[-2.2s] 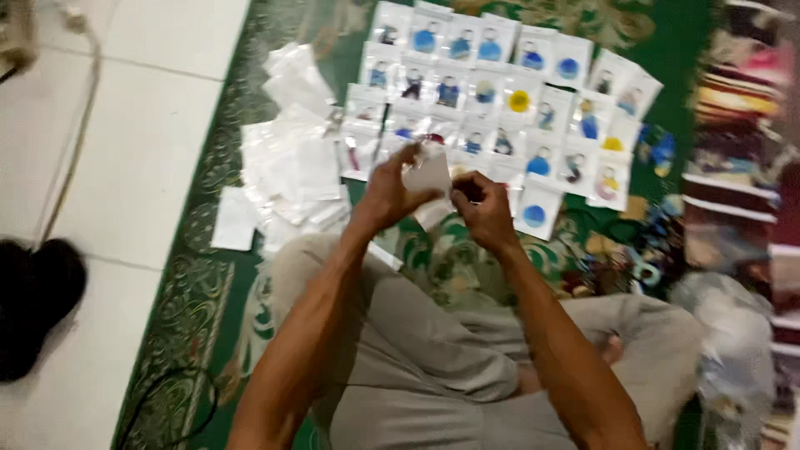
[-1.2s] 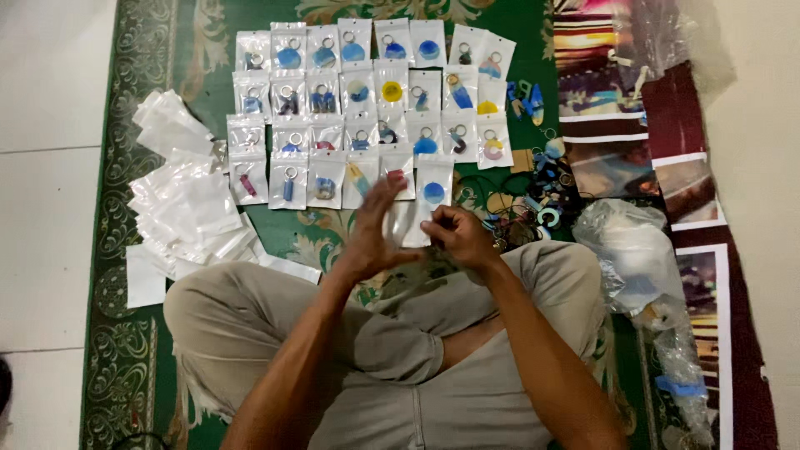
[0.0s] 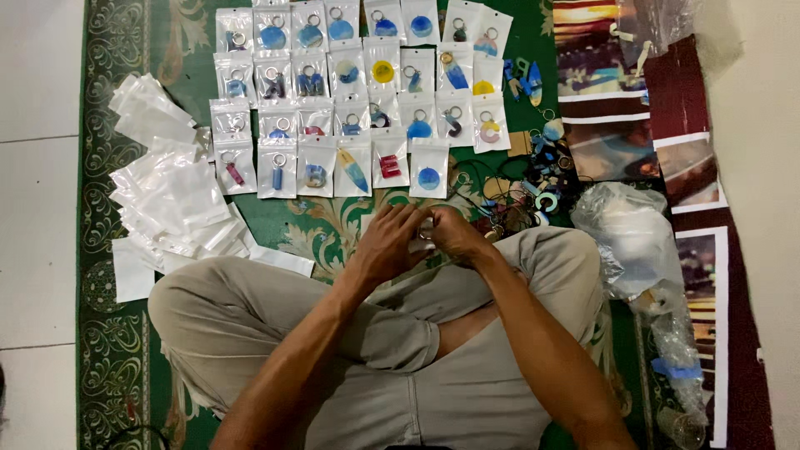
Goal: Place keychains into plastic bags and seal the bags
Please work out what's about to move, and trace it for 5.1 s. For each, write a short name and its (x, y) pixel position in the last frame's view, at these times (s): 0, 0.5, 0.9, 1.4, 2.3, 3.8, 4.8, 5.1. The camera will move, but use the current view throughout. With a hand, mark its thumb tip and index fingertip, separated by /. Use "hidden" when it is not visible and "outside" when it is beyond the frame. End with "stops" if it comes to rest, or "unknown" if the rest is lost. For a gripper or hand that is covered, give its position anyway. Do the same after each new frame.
white plastic zip bag: (424, 233) (389, 204) (393, 211) (392, 212) (382, 210) (377, 232) stops
light blue letter keychain: hidden hidden hidden (506, 164) (407, 199) (405, 196) (411, 202) (411, 204)
left hand: (427, 251)/(434, 213) (403, 207)/(394, 194) (400, 215)/(399, 201) (410, 213)/(408, 205) (398, 204)/(398, 194) (392, 199)/(395, 189) (400, 208)/(399, 196) (405, 208)/(402, 196)
right hand: (406, 227)/(410, 231) (532, 177)/(535, 174) (528, 182)/(532, 181) (520, 160)/(518, 157) (417, 196)/(409, 196) (419, 204)/(411, 189) (405, 222)/(414, 198) (401, 226)/(407, 198)

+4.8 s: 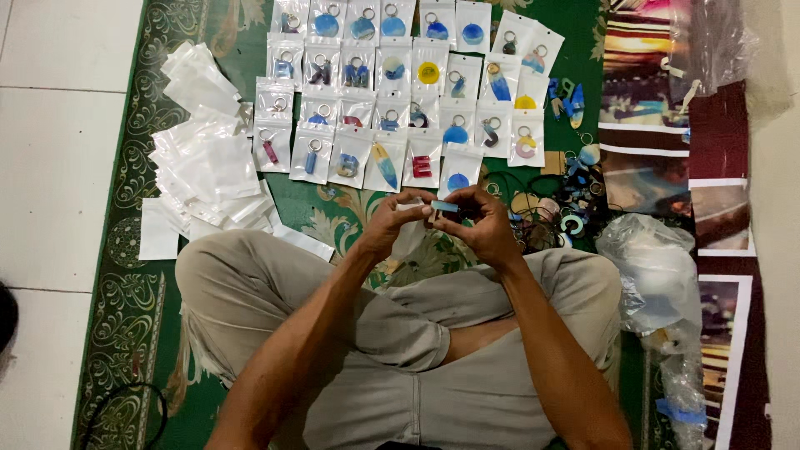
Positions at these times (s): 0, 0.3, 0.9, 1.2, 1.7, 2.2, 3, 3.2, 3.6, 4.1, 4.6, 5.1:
light blue letter keychain: (444, 206) (444, 208) (440, 207) (439, 203) (433, 201) (436, 205) (433, 203) stops
right hand: (436, 224)/(447, 202) (431, 228)/(441, 202) (438, 214)/(438, 194) (441, 218)/(433, 184) (439, 221)/(436, 182) (451, 201)/(443, 201) (462, 205)/(455, 195) (463, 207)/(457, 196) (461, 208)/(458, 190) (460, 202)/(462, 183) (468, 196)/(462, 183) (460, 198)/(460, 197)

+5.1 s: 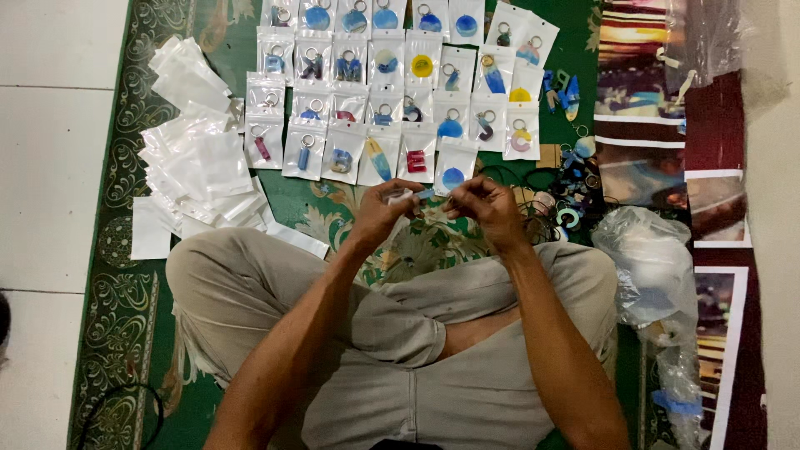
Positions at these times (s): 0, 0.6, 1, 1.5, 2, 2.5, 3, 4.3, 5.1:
white plastic zip bag: (399, 220) (402, 211) (379, 208) (418, 188) (424, 196) (409, 187) (412, 188) (419, 193) (419, 199)
left hand: (421, 198)/(424, 186) (425, 225)/(426, 165) (424, 225)/(447, 181) (410, 185)/(396, 174) (428, 207)/(425, 196) (406, 183)/(402, 186) (411, 189)/(407, 182) (419, 198)/(417, 192) (423, 204)/(416, 196)
right hand: (455, 192)/(455, 191) (445, 199)/(444, 201) (420, 215)/(432, 220) (436, 193)/(442, 195) (429, 199)/(441, 207) (446, 197)/(446, 190) (447, 199)/(449, 195) (440, 201)/(445, 197) (423, 197)/(429, 213)

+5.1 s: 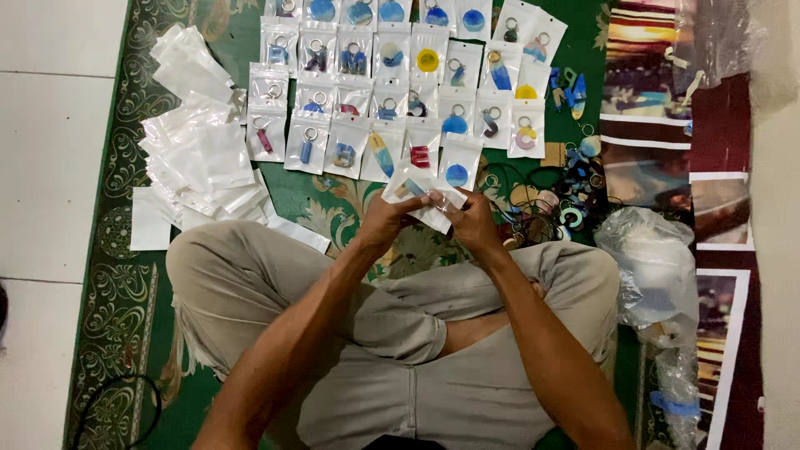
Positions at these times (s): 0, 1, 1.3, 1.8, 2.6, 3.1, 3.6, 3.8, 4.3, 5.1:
white plastic zip bag: (422, 196) (423, 195) (413, 196) (435, 201) (437, 218) (437, 217) (480, 180) (508, 179) (504, 186) (489, 173)
light blue letter keychain: (416, 190) (416, 189) (405, 187) (430, 200) (433, 225) (435, 227) (477, 183) (504, 183) (498, 192) (484, 179)
left hand: (426, 201)/(420, 192) (434, 199)/(429, 187) (430, 193)/(419, 183) (406, 172)/(425, 184) (435, 193)/(428, 213) (435, 194)/(419, 215) (427, 181)/(424, 183) (443, 225)/(452, 196) (462, 240)/(462, 195) (463, 241)/(459, 190)
right hand: (427, 194)/(433, 210) (438, 190)/(450, 204) (439, 191)/(450, 203) (457, 189)/(464, 188) (445, 197)/(453, 204) (449, 192)/(459, 206) (490, 170)/(489, 164) (517, 159)/(521, 167) (506, 172)/(519, 166) (501, 156)/(518, 148)

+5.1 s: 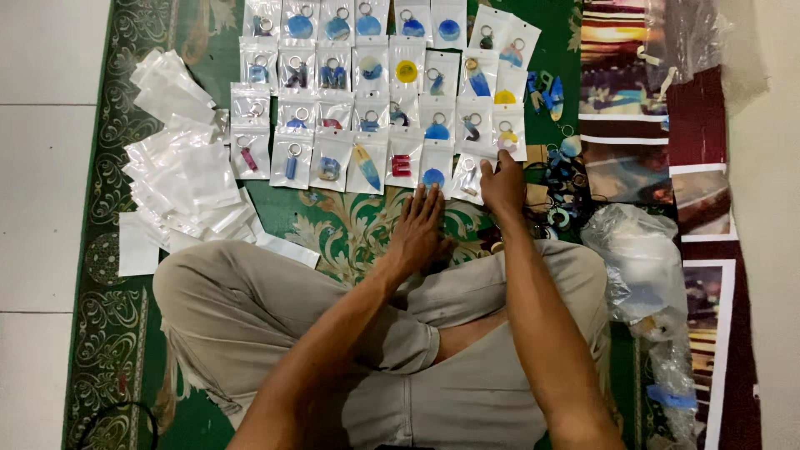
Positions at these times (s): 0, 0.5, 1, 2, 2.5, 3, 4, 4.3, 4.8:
white plastic zip bag: hidden hidden hidden (212, 178) (254, 163) (425, 221) (416, 236) (418, 243) (429, 223)
left hand: (451, 245)/(443, 194) (370, 210)/(358, 170) (213, 214)/(196, 183) (215, 203)/(205, 191) (250, 186)/(203, 125) (425, 214)/(422, 215) (421, 221)/(399, 237) (417, 231)/(418, 220) (436, 249)/(438, 207)
right hand: (483, 159)/(499, 150) (499, 159)/(492, 152) (499, 152)/(500, 140) (217, 199)/(239, 190) (282, 169)/(290, 172) (446, 201)/(442, 210) (439, 221)/(437, 222) (429, 234)/(430, 232) (416, 224)/(435, 226)

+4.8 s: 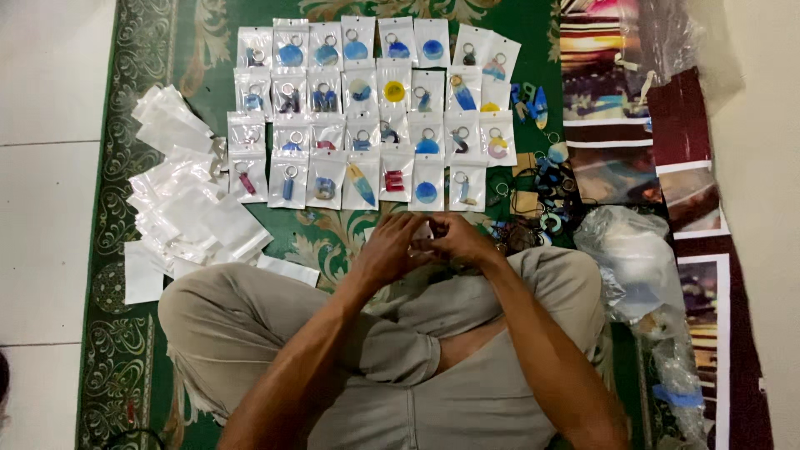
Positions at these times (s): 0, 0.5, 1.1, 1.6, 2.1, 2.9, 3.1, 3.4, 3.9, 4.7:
white plastic zip bag: (424, 235) (432, 235) (401, 249) (405, 228) (391, 215) (453, 243) (453, 245) (438, 239) (365, 240) (396, 235)
dark resin keychain: hidden hidden hidden hidden hidden hidden hidden (558, 175) (544, 180) (492, 182)
left hand: (432, 260)/(432, 219) (435, 261)/(432, 212) (436, 272)/(438, 240) (408, 235)/(411, 212) (401, 212)/(404, 202) (465, 246)/(467, 229) (461, 254)/(469, 225) (449, 239)/(456, 216) (389, 230)/(385, 226) (418, 227)/(415, 219)
right hand: (411, 237)/(429, 238) (423, 231)/(423, 231) (423, 245)/(417, 244) (439, 216)/(441, 216) (568, 168)/(570, 161) (567, 182)/(564, 181) (551, 186)/(559, 179) (563, 168)/(559, 175) (550, 169)/(552, 166) (490, 192)/(487, 180)

